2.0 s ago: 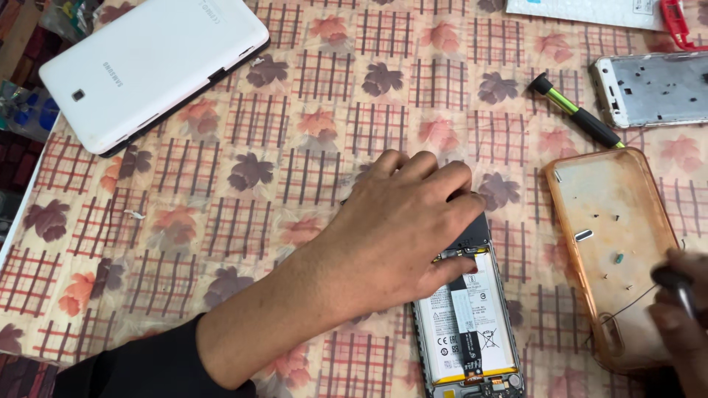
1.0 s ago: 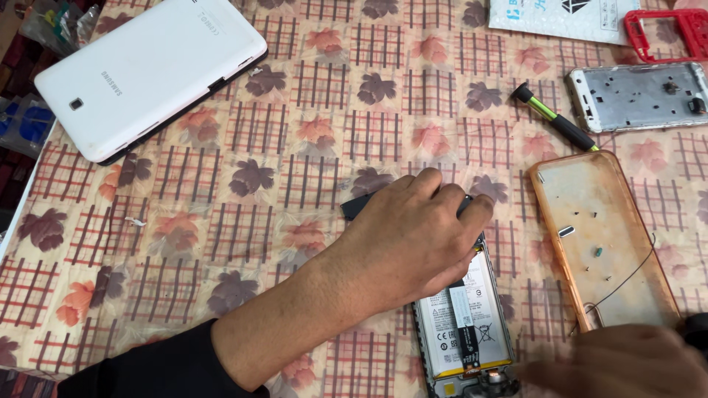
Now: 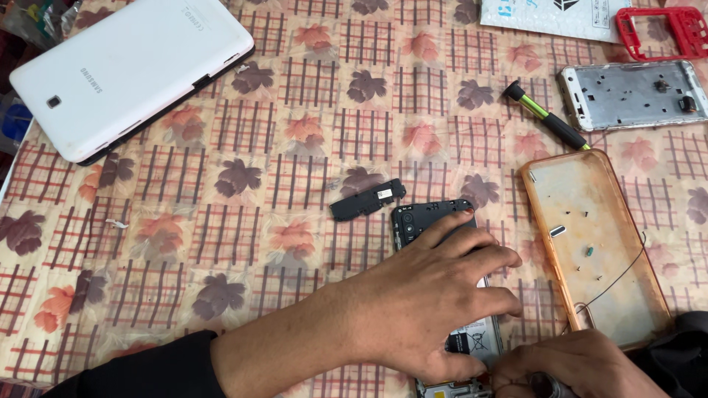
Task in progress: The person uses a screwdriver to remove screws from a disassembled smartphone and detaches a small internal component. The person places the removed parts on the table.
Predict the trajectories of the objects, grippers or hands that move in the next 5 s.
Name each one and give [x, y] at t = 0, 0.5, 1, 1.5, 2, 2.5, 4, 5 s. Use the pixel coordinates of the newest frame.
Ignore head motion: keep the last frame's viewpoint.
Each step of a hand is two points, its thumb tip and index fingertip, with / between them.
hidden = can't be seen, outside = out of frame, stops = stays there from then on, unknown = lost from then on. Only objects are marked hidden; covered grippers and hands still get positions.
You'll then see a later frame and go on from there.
silver precision screwdriver: [553, 388] [656, 336] [660, 308] [636, 326] [612, 339] [585, 325] [582, 322] [578, 323]
opened smartphone with exposed battery: [448, 304] [454, 305] [454, 310] [468, 359] [469, 357] [464, 352] [465, 348] [470, 345]
small black circuit board: [476, 390] [525, 293] [545, 333] stops
left hand: [470, 373]/[502, 308] [470, 241]/[468, 190] [452, 264]/[472, 205] [470, 331]/[530, 274] [457, 325]/[529, 284] [454, 318]/[534, 274] [470, 295]/[555, 275] [441, 311]/[546, 258]
right hand: [521, 397]/[509, 377] [580, 312]/[582, 293] [680, 314]/[629, 310] [598, 322]/[601, 306] [569, 338]/[579, 307] [613, 348]/[589, 293] [556, 328]/[662, 308] [587, 327]/[666, 313]

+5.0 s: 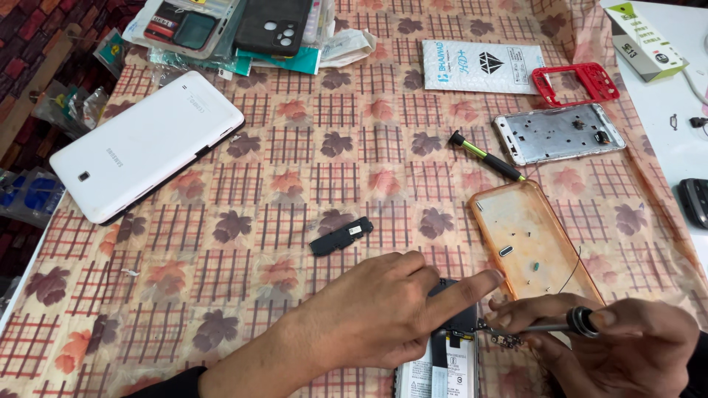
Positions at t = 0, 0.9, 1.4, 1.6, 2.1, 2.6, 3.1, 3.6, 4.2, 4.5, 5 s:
silver precision screwdriver: [537, 327] [572, 295] [547, 292] [534, 286] [517, 291] [517, 304] [535, 312] [506, 319] [490, 319] [499, 318] [529, 308]
opened smartphone with exposed battery: [440, 357] [447, 364] [448, 366] [449, 364] [455, 367] [450, 367] stops
left hand: [415, 329]/[495, 269] [430, 342]/[507, 272] [431, 345]/[502, 265] [433, 341]/[502, 253] [417, 344]/[501, 254] [432, 331]/[513, 261] [462, 321]/[521, 280] [436, 308]/[495, 232] [420, 312]/[479, 241] [396, 327]/[410, 318] [415, 320]/[415, 316]
right hand: [545, 330]/[605, 309] [565, 302]/[639, 257] [535, 305]/[619, 273] [509, 312]/[596, 278] [498, 314]/[568, 278] [501, 328]/[562, 302] [502, 336]/[574, 310] [488, 346]/[562, 310] [484, 323]/[558, 292] [500, 331]/[575, 303] [520, 316]/[596, 273]

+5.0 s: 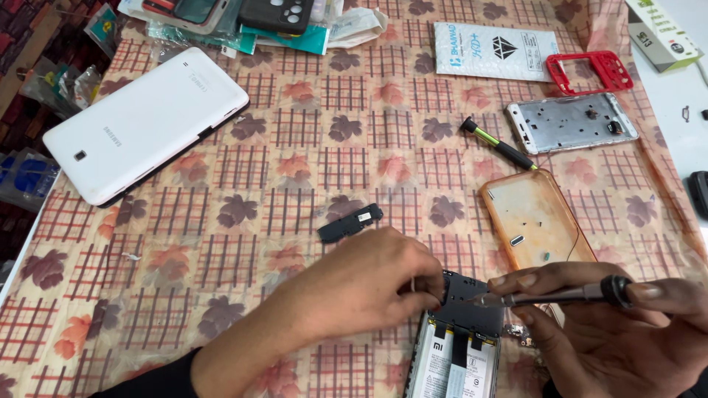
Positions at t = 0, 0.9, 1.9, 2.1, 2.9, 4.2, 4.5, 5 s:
silver precision screwdriver: [548, 296] [687, 199] [546, 323] [545, 319] [574, 304] [515, 336] [510, 339] [502, 346]
opened smartphone with exposed battery: [459, 352] [444, 354] [461, 353] stops
left hand: [427, 306]/[427, 302] [471, 305]/[453, 293] [447, 321]/[442, 280] [445, 322]/[439, 281] [448, 317]/[438, 282] [439, 320]/[439, 274] stops
right hand: [536, 304]/[621, 261] outside [548, 349]/[589, 304] [545, 345]/[599, 299] [586, 316]/[633, 275] [513, 359]/[498, 331] [516, 360]/[504, 331] [520, 354]/[506, 323]

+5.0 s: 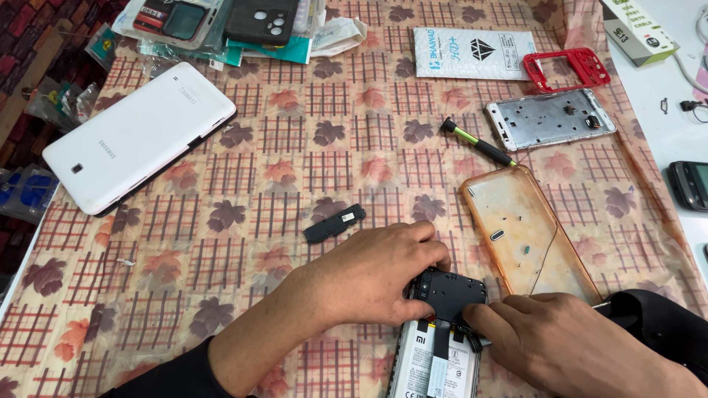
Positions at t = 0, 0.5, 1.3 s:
right hand: [504, 349]/[490, 319] [505, 371]/[481, 318] [505, 360]/[491, 320]

